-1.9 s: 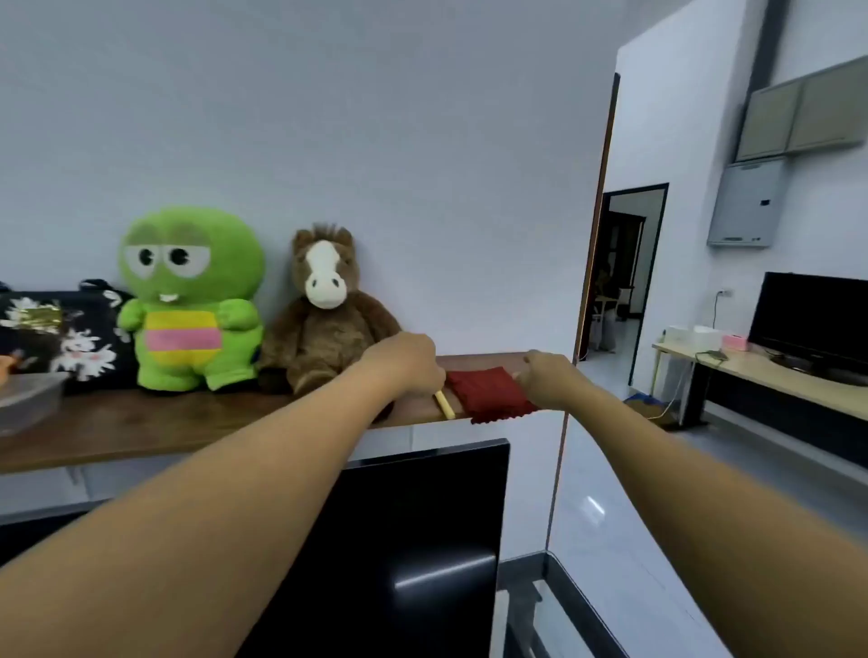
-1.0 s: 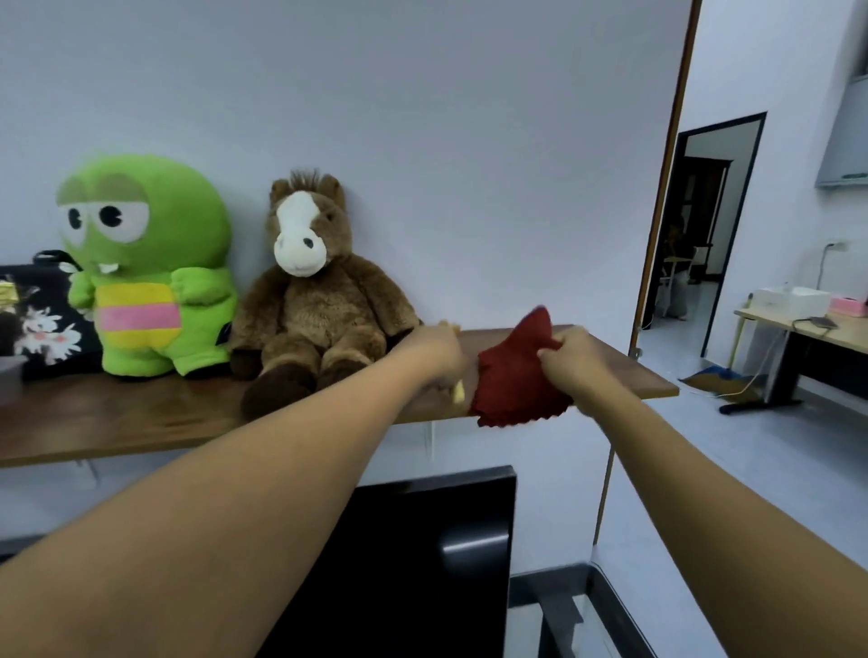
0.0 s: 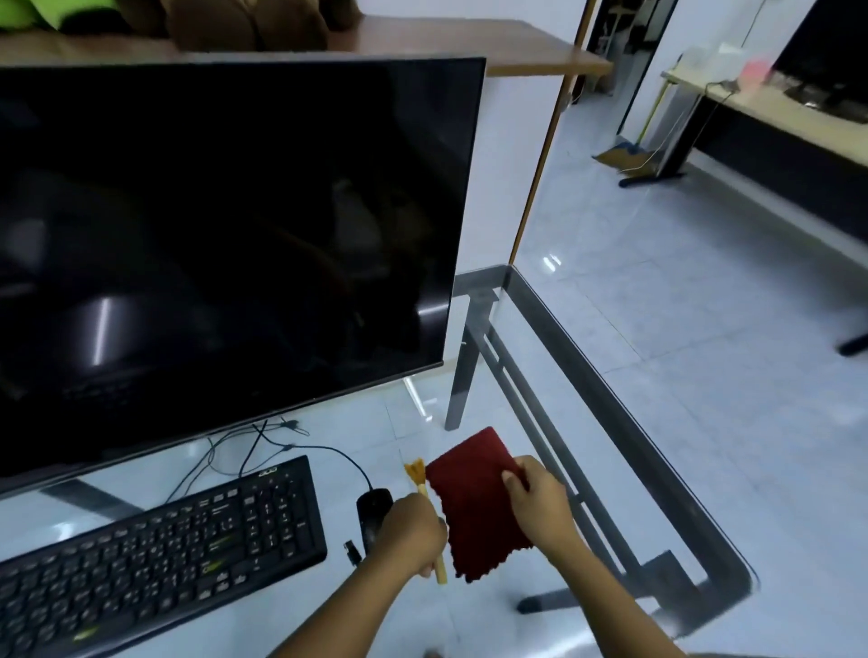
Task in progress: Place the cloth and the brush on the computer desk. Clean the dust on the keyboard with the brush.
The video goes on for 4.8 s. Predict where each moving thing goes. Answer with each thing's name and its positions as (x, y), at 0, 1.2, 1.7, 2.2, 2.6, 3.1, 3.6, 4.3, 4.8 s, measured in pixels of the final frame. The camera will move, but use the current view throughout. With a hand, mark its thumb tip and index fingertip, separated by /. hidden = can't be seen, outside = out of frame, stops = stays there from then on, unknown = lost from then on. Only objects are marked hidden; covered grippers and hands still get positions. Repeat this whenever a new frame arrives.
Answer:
dark red cloth: (479, 502) (510, 499) stops
small yellow-handled brush: (429, 520) (323, 466) (14, 534) outside outside outside outside outside outside
left hand: (428, 531)/(427, 551) (118, 534)/(127, 523) outside outside outside outside outside outside outside
right hand: (510, 473)/(505, 478) (333, 479)/(333, 478) (20, 532)/(50, 501) outside outside outside outside outside outside

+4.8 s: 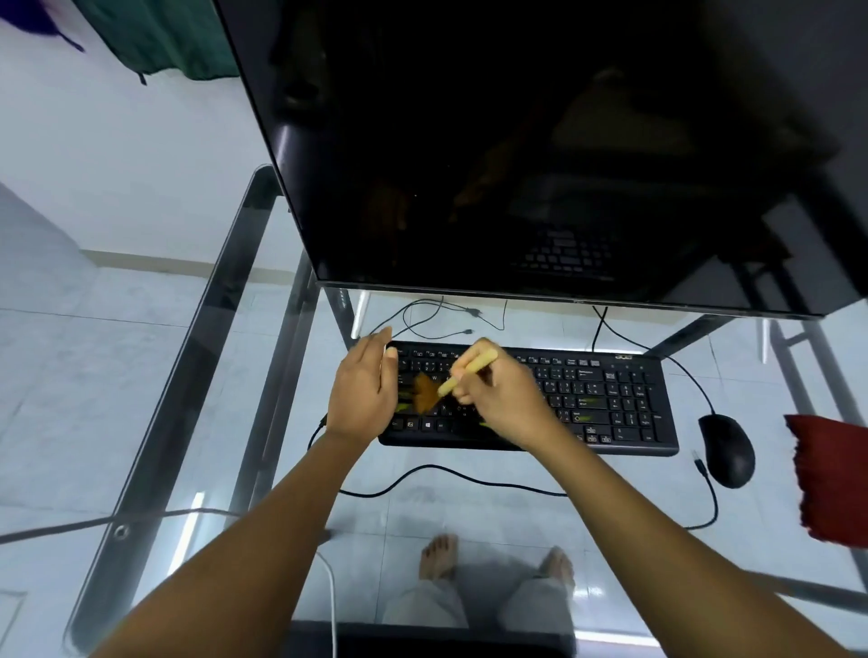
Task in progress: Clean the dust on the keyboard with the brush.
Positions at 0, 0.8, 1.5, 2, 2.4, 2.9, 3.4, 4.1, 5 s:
small yellow-handled brush: (456, 379) (493, 336) (500, 363) (507, 380) (520, 340) (561, 357) (565, 391) (605, 359) (675, 366)
left hand: (389, 348)/(388, 329) (389, 335)/(405, 326) (399, 343)/(406, 326) (404, 344)/(405, 327) (444, 358)/(425, 323) (481, 383)/(472, 350) (489, 377)/(484, 341) (500, 379)/(488, 347) (560, 390)/(557, 349)
right hand: (464, 366)/(460, 371) (491, 329)/(489, 335) (499, 357)/(496, 362) (510, 368)/(506, 372) (522, 334)/(518, 339) (564, 351)/(560, 353) (573, 379)/(568, 383) (606, 356)/(599, 357) (688, 369)/(684, 364)

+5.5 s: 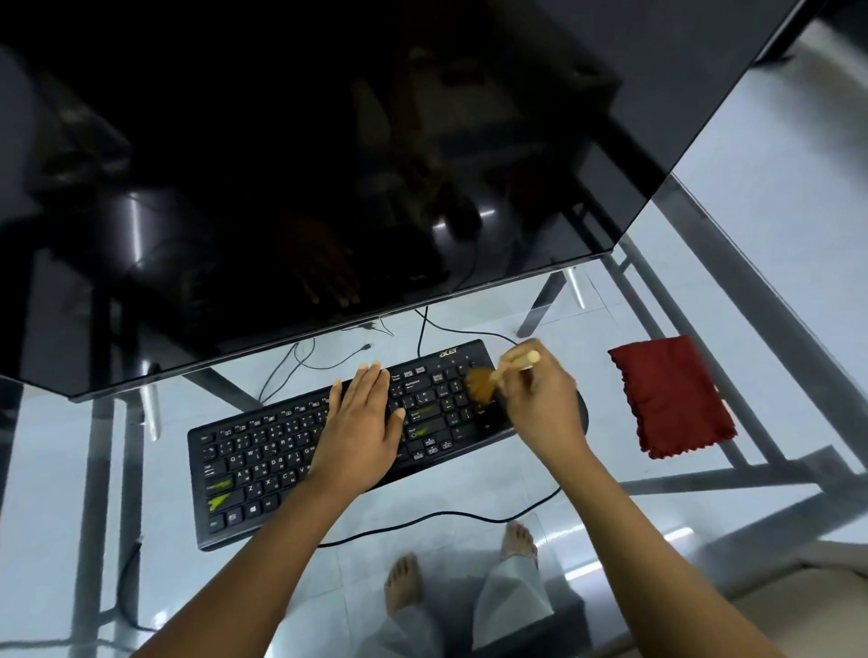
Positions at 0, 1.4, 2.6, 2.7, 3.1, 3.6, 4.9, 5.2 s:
small yellow-handled brush: (503, 372) (456, 367) (515, 365) (481, 391) (482, 339) (393, 397) (310, 422) (266, 457)
left hand: (400, 403)/(385, 364) (416, 424)/(386, 362) (409, 405)/(386, 357) (408, 413)/(385, 359) (384, 411)/(363, 361) (301, 450)/(281, 398) (189, 497)/(182, 452) (186, 497)/(188, 454)
right hand: (510, 364)/(503, 368) (468, 351)/(465, 357) (514, 354)/(518, 358) (485, 369)/(488, 370) (487, 339)/(485, 338) (400, 394)/(391, 392) (309, 410)/(302, 419) (263, 447)/(258, 458)

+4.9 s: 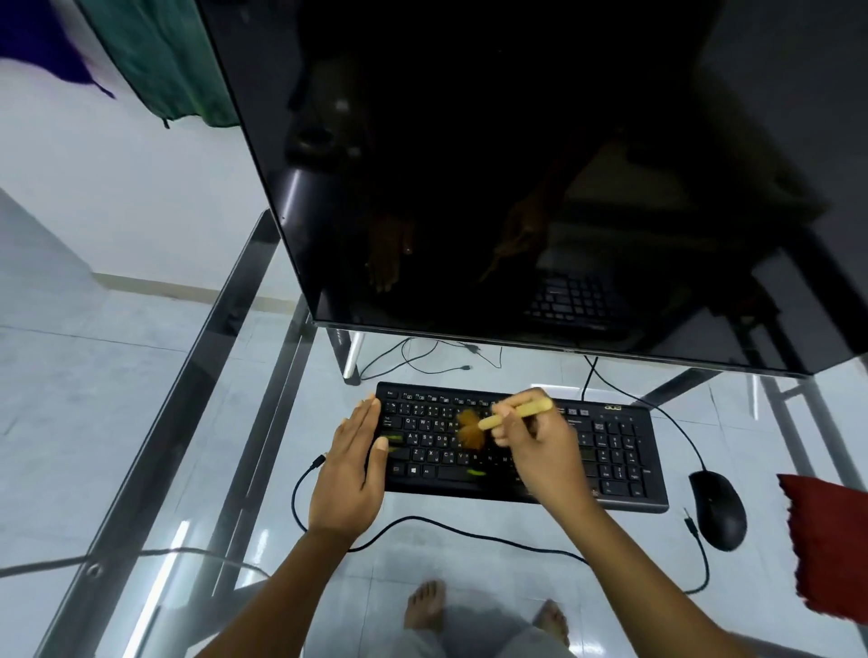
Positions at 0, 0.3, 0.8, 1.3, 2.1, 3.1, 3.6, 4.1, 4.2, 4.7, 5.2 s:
small yellow-handled brush: (503, 418) (461, 432) (477, 405) (432, 375) (466, 372) (480, 440) (460, 420) (436, 400) (431, 376) (458, 378) (486, 420)
left hand: (381, 437)/(380, 398) (377, 436)/(380, 401) (383, 440)/(375, 396) (394, 446)/(370, 395) (397, 444)/(368, 393) (382, 436)/(374, 394) stops
right hand: (505, 408)/(498, 413) (461, 423)/(455, 430) (476, 390)/(471, 398) (433, 365)/(426, 371) (464, 371)/(457, 374) (484, 431)/(476, 435) (461, 407)/(455, 414) (432, 382)/(430, 394) (428, 366)/(425, 376) (458, 376)/(451, 380) (483, 411)/(480, 418)

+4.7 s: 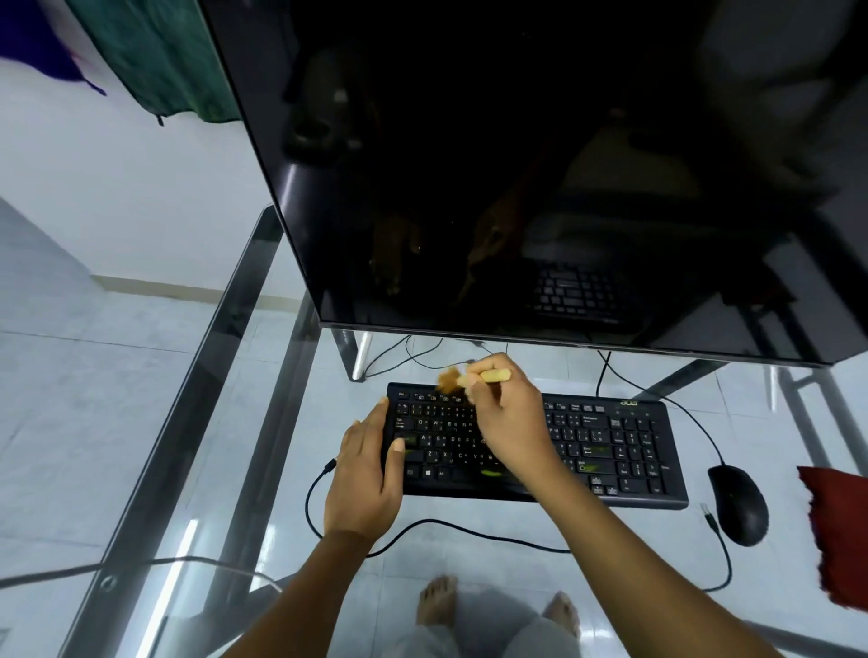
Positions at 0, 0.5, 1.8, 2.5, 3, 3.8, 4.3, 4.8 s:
small yellow-handled brush: (473, 379) (504, 420) (559, 406) (586, 465) (602, 414) (693, 423) (732, 448) (752, 457)
left hand: (396, 440)/(385, 397) (395, 439)/(386, 398) (397, 441)/(388, 399) (405, 441)/(392, 397) (506, 426)/(491, 383) (604, 487)/(571, 394) (610, 496)/(577, 391) (612, 498)/(576, 392)
right hand: (473, 376)/(467, 380) (500, 411)/(497, 420) (562, 405)/(553, 404) (588, 451)/(584, 459) (608, 409)/(599, 412) (694, 418)/(689, 421) (735, 439)/(728, 445) (750, 450)/(741, 454)

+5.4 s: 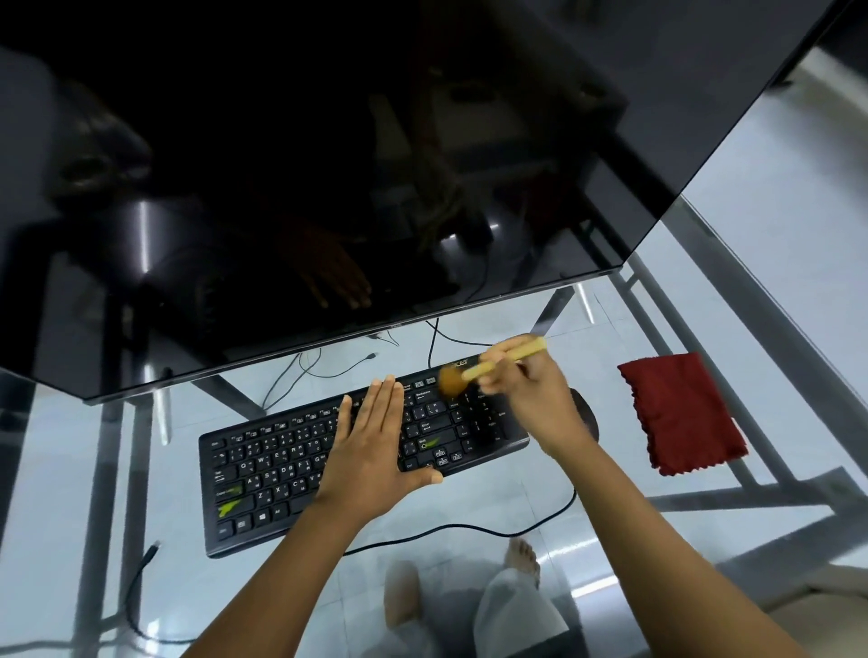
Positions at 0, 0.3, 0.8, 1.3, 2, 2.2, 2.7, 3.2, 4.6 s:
small yellow-handled brush: (491, 364) (474, 368) (509, 371) (528, 374) (411, 433) (402, 452) (361, 411) (328, 408) (268, 404)
left hand: (447, 468)/(394, 375) (446, 466)/(392, 376) (445, 469)/(391, 377) (447, 469)/(393, 378) (369, 479)/(316, 401) (301, 478)/(257, 427) (263, 504)/(198, 455) (220, 506)/(179, 463) (224, 504)/(177, 462)
right hand: (497, 356)/(491, 361) (482, 357)/(474, 363) (517, 365)/(510, 369) (529, 369)/(519, 374) (419, 421)/(412, 426) (401, 434)/(399, 442) (363, 407)/(355, 417) (331, 402)/(324, 409) (261, 393)/(259, 402)

